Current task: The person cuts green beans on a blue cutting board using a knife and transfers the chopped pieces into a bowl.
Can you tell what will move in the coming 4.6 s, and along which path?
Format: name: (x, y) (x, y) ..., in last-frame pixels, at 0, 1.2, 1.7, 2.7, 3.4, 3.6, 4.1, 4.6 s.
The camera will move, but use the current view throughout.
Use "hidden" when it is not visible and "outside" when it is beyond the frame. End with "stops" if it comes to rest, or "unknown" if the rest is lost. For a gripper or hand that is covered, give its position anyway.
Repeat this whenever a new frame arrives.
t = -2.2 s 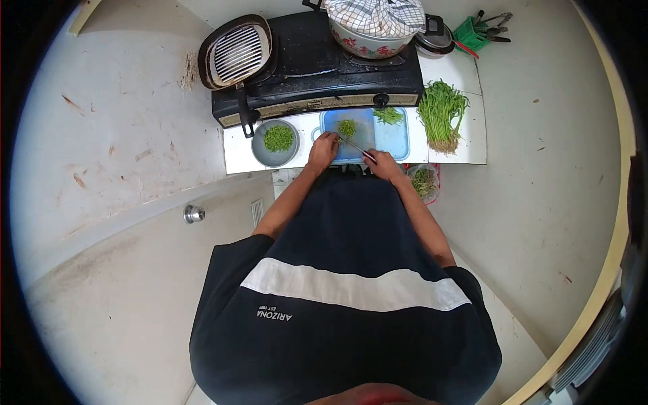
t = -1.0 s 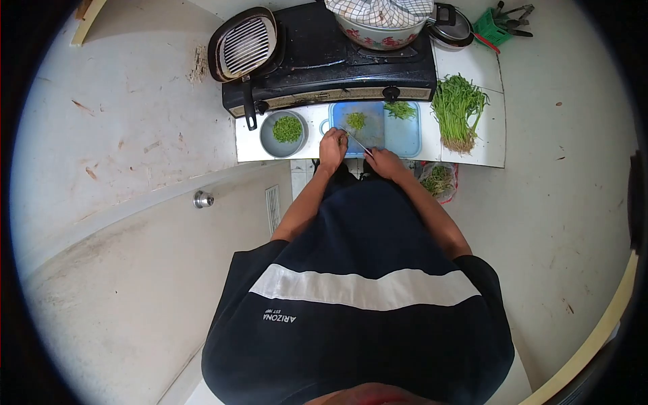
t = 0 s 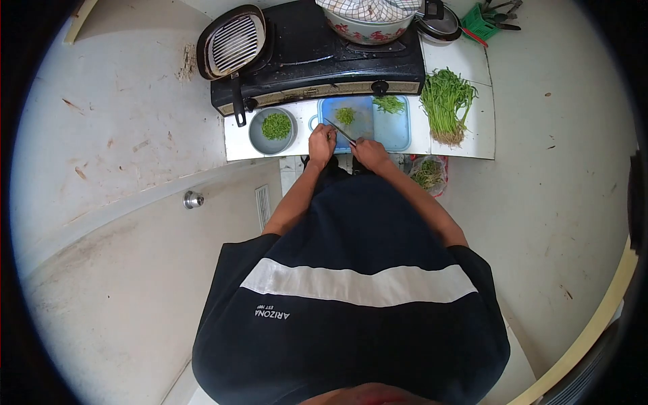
small kitchen knife: (342, 133) (349, 140) (350, 140) (348, 140) (350, 141) (351, 142) (349, 141) (345, 139)

